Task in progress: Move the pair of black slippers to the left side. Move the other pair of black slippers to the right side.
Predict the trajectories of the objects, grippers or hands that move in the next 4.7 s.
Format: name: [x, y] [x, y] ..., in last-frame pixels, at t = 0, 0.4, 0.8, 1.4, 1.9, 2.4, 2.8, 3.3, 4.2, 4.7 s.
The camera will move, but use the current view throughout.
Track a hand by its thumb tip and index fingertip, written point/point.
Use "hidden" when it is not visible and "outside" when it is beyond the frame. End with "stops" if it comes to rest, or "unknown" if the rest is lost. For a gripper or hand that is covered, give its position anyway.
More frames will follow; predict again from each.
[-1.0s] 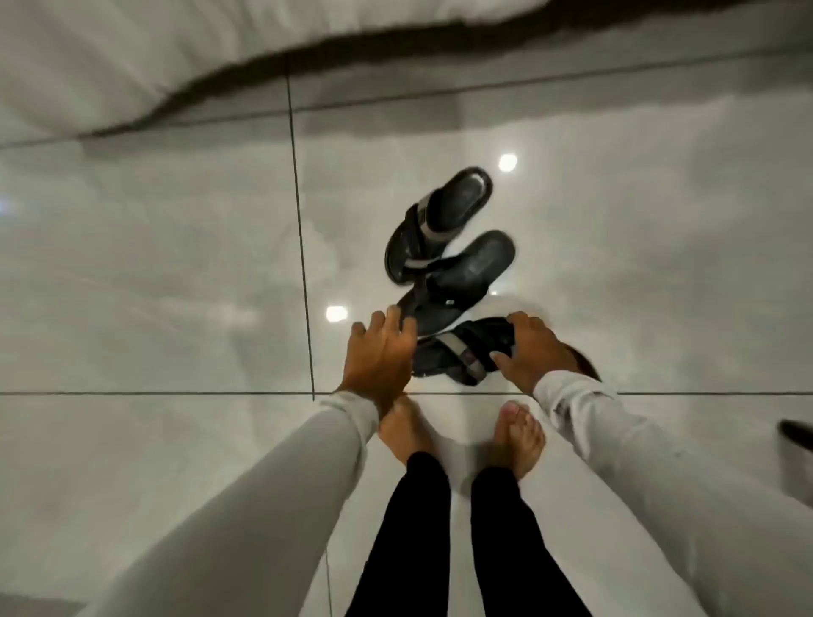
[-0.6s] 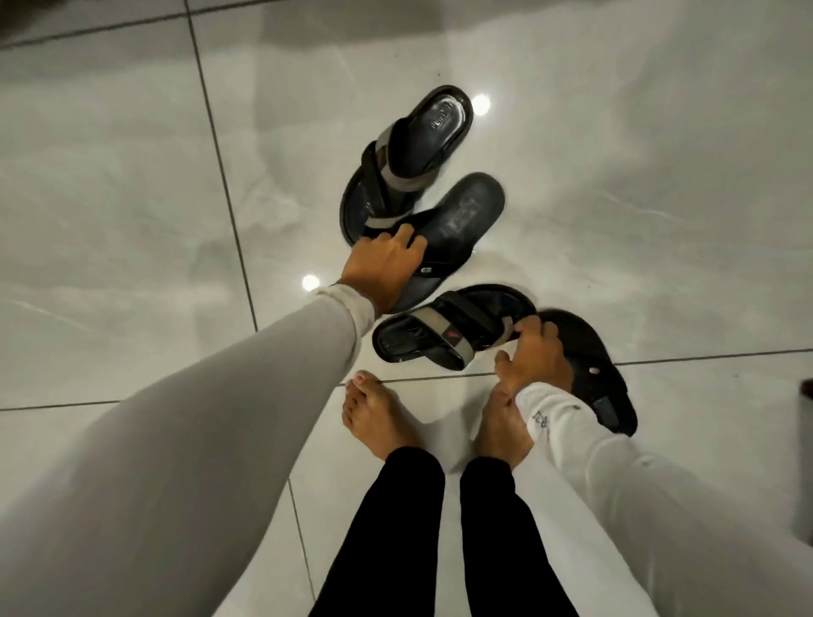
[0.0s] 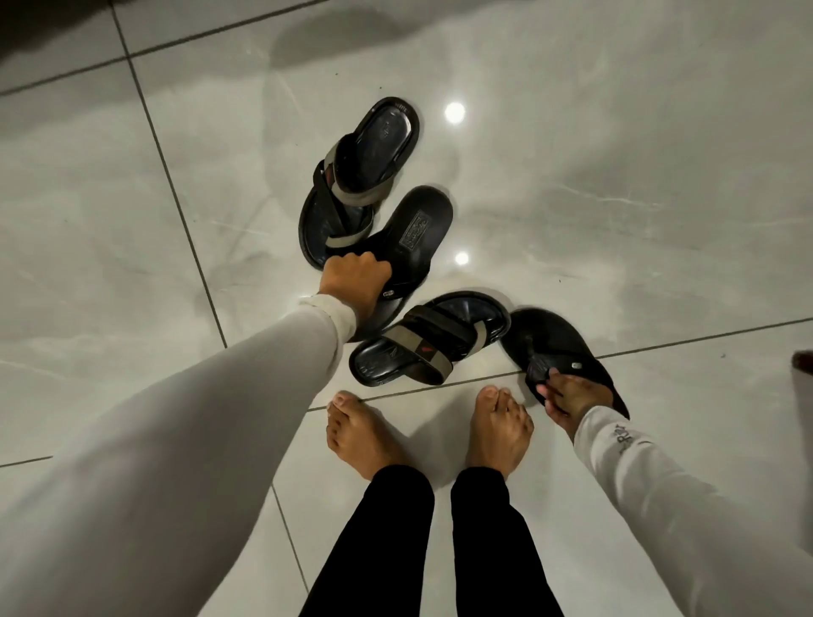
black flip-flop: [403, 258] [376, 297] [282, 332] [277, 320] stops
black flip-flop: [564, 364] [558, 357] [626, 387] [269, 288] [203, 332] stops
black slipper with gray straps: [356, 182] [356, 182] [356, 182] [356, 182] [356, 182] [348, 171] [361, 206] [401, 254] [413, 243] [399, 242]
black slipper with gray straps: [429, 338] [429, 338] [429, 338] [429, 338] [429, 338] [428, 361] [444, 355] [559, 241] [489, 233] [479, 227]
left hand: [375, 289]/[376, 271] [363, 316]/[362, 304] [272, 367]/[271, 361] [219, 476]/[220, 456] [146, 418]/[134, 393] [331, 218]/[350, 187] [341, 230]/[365, 198] [407, 285]/[407, 242] [432, 269]/[430, 247] [394, 297]/[348, 221]
right hand: [547, 373]/[546, 376] [559, 358]/[564, 357] [595, 392]/[616, 388] [264, 312]/[257, 296] [280, 382]/[284, 347] [408, 384]/[444, 349] [441, 369]/[455, 350] [569, 283]/[544, 251] [505, 216]/[533, 227] [479, 272]/[484, 187]

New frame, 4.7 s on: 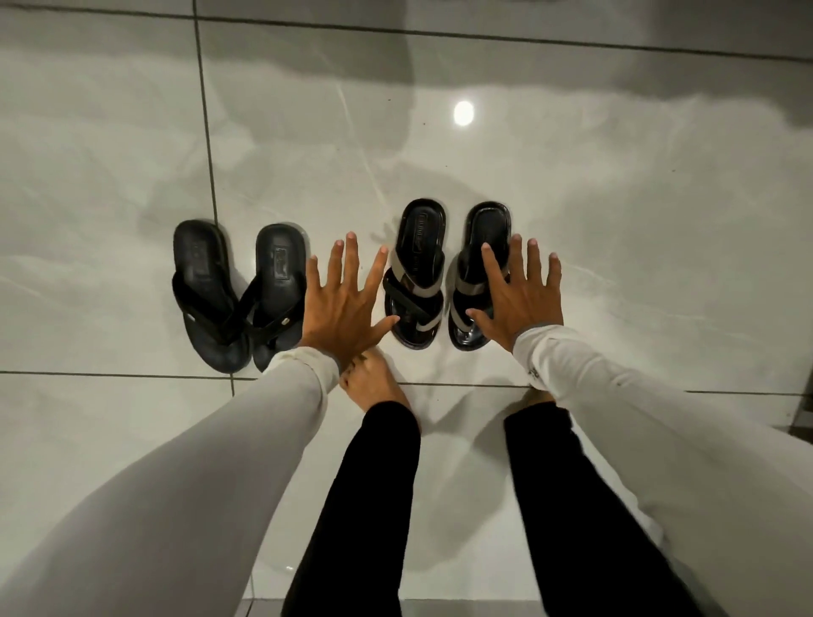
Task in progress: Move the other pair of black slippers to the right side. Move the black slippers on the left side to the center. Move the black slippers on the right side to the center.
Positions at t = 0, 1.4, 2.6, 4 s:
black flip-flop: [278, 295] [278, 295] [278, 295] [331, 139]
black flip-flop: [210, 295] [210, 295] [210, 295] [251, 144]
black slipper with gray straps: [415, 272] [657, 145] [635, 174] [635, 174]
black slipper with gray straps: [479, 275] [713, 151] [660, 227] [660, 227]
left hand: [400, 315]/[378, 244] [686, 166]/[698, 125] [234, 354]/[175, 286] [263, 177]/[259, 158]
right hand: [470, 310]/[491, 245] [756, 173]/[747, 132] [268, 337]/[271, 275] [334, 173]/[325, 148]

